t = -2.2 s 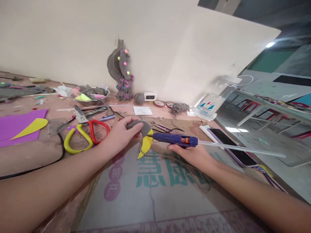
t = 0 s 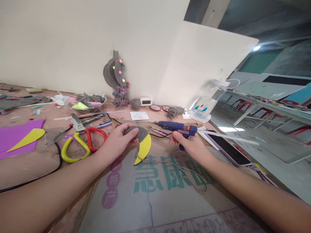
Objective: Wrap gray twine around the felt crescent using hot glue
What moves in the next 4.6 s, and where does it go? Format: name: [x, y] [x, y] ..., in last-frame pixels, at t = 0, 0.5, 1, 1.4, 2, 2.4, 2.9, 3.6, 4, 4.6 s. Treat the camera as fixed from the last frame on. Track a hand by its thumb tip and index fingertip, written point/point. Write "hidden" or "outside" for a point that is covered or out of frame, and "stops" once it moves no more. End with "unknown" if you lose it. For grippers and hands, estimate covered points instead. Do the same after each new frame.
blue hot glue gun: [178, 127] [176, 136] [175, 136] [174, 136] [175, 133] [168, 104] [149, 108] stops
gray twine strand: [185, 170] [185, 170] [185, 170] [185, 170] [185, 170] [185, 170] [185, 170] [153, 170] [158, 136] [153, 148]
right hand: [174, 131]/[173, 143] [171, 141]/[173, 148] [170, 141]/[169, 141] [170, 141]/[168, 140] [171, 137]/[172, 139] [166, 110]/[166, 109] [149, 114]/[151, 112] [155, 169]/[152, 158] [163, 136]/[156, 128] [154, 149]/[154, 141]

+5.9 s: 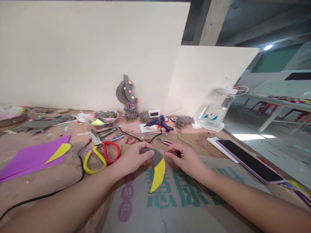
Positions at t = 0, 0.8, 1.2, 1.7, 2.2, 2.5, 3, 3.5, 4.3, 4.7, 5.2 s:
yellow felt crescent partly wrapped in twine: [158, 163] [162, 154] [161, 159] [160, 164] [161, 165] [162, 158] [166, 155] [167, 159] [162, 159] stops
gray twine strand: [166, 154] [168, 156] [170, 150] [167, 157] [169, 152] [170, 155] [171, 154] [170, 155] [174, 149] [171, 152] [172, 154]
left hand: [156, 152]/[155, 154] [154, 146]/[152, 146] [155, 148]/[155, 153] [157, 151]/[157, 157] [158, 151]/[157, 157] [155, 146]/[153, 154] [156, 149]/[155, 152] [159, 153]/[155, 158] [155, 149]/[153, 153] stops
right hand: [168, 153]/[167, 156] [165, 157]/[164, 163] [171, 150]/[170, 146] [167, 155]/[167, 158] [172, 148]/[165, 146] [169, 153]/[170, 161] [166, 155]/[162, 155] [165, 157]/[168, 161] [174, 145]/[177, 150] [171, 151]/[172, 152] [172, 155]/[170, 154]

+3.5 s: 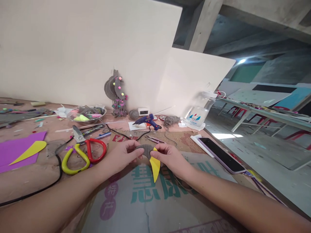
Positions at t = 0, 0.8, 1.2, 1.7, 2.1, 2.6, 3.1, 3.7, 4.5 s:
yellow felt crescent partly wrapped in twine: [153, 155] [148, 154] [149, 154] [148, 154] [148, 154] [148, 153] [147, 151] [152, 143] [146, 147]
gray twine strand: [155, 151] [159, 145] [157, 148] [157, 149] [156, 149] [158, 151] [156, 147] [159, 149] [165, 130]
left hand: [145, 148]/[141, 154] [141, 145]/[139, 149] [142, 144]/[140, 148] [142, 145]/[140, 148] [142, 144]/[140, 147] [141, 145]/[140, 147] [141, 143]/[140, 146] [140, 139]/[138, 145] [140, 142]/[137, 147]
right hand: [150, 153]/[153, 156] [160, 141]/[162, 146] [157, 146]/[158, 148] [158, 150]/[156, 150] [156, 148]/[159, 150] [161, 152]/[161, 152] [155, 147]/[158, 151] [158, 150]/[160, 150] [167, 131]/[165, 128]

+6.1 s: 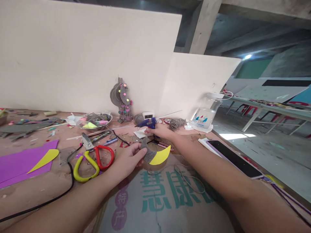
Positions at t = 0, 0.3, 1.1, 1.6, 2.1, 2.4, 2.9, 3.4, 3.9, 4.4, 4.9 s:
blue hot glue gun: [148, 123] [155, 115] [175, 158] [173, 160] [172, 160] [172, 161] [173, 160] [174, 158] [175, 156] [176, 153] [176, 151]
yellow felt crescent partly wrapped in twine: [154, 157] [152, 156] [149, 152] [149, 152] stops
left hand: [149, 148]/[146, 154] [147, 147]/[144, 153] [144, 146]/[140, 152] [144, 146]/[141, 152] [144, 147]/[142, 152] [144, 147]/[141, 152] [144, 147]/[141, 152] [143, 147]/[141, 152] [144, 147]/[139, 154] [143, 147]/[140, 153] [145, 148]/[142, 154]
right hand: [146, 130]/[148, 130] [153, 122]/[153, 122] [172, 165]/[171, 161] [169, 167]/[169, 162] [168, 167]/[171, 164] [167, 168]/[170, 164] [168, 166]/[172, 165] [169, 165]/[170, 160] [170, 161]/[170, 158] [172, 159]/[172, 156] [172, 157]/[173, 156]

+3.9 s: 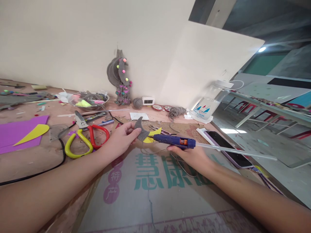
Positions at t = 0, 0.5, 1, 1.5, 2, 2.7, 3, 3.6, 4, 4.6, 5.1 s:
blue hot glue gun: [174, 140] [175, 139] [174, 136] [172, 103] [150, 108] stops
yellow felt crescent partly wrapped in twine: [146, 136] [146, 137] [147, 138] [149, 138] [149, 138] [148, 132] [150, 144] [153, 145] [153, 145] [153, 144] [151, 144]
gray twine strand: [185, 170] [185, 170] [185, 170] [185, 170] [185, 170] [148, 154] [154, 152] [159, 140] [160, 140] [159, 142] [158, 144]
left hand: [142, 130]/[136, 136] [141, 130]/[137, 135] [143, 131]/[139, 136] [144, 129]/[141, 136] [144, 130]/[142, 135] [143, 127]/[140, 132] [147, 136]/[149, 126] [153, 152]/[151, 143] [152, 151]/[148, 147] [152, 149]/[150, 142] [146, 138]/[148, 133]
right hand: [168, 146]/[168, 143] [170, 144]/[170, 141] [170, 142]/[170, 141] [170, 109]/[168, 107] [152, 111]/[153, 111] [149, 157]/[149, 157] [157, 152]/[152, 152] [159, 139]/[158, 144] [160, 138]/[159, 142] [161, 142]/[160, 143] [161, 144]/[159, 146]

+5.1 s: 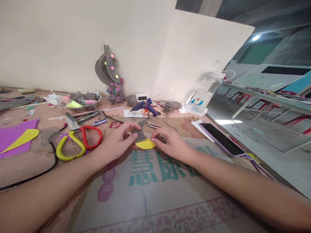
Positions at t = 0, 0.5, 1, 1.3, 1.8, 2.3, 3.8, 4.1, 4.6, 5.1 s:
yellow felt crescent partly wrapped in twine: [144, 140] [145, 142] [148, 145] [153, 142] [153, 143] [153, 144] [146, 139] [150, 146] stops
gray twine strand: [151, 139] [152, 139] [150, 134] [169, 156] [170, 157] [173, 159] [152, 136] [176, 161] stops
left hand: [138, 134]/[141, 130] [140, 135]/[141, 133] [143, 139]/[145, 137] [143, 146]/[149, 135] [143, 148]/[148, 140] [143, 148]/[149, 142] [140, 133]/[138, 141] [143, 137]/[137, 147] [143, 138]/[139, 148] [143, 137]/[138, 145]
right hand: [154, 139]/[153, 141] [154, 138]/[153, 140] [152, 134]/[148, 137] [152, 134]/[152, 139] [152, 135]/[154, 142] [152, 136]/[152, 142] [155, 132]/[152, 139] [151, 137]/[151, 141] [151, 136]/[152, 139] [151, 136]/[150, 138]

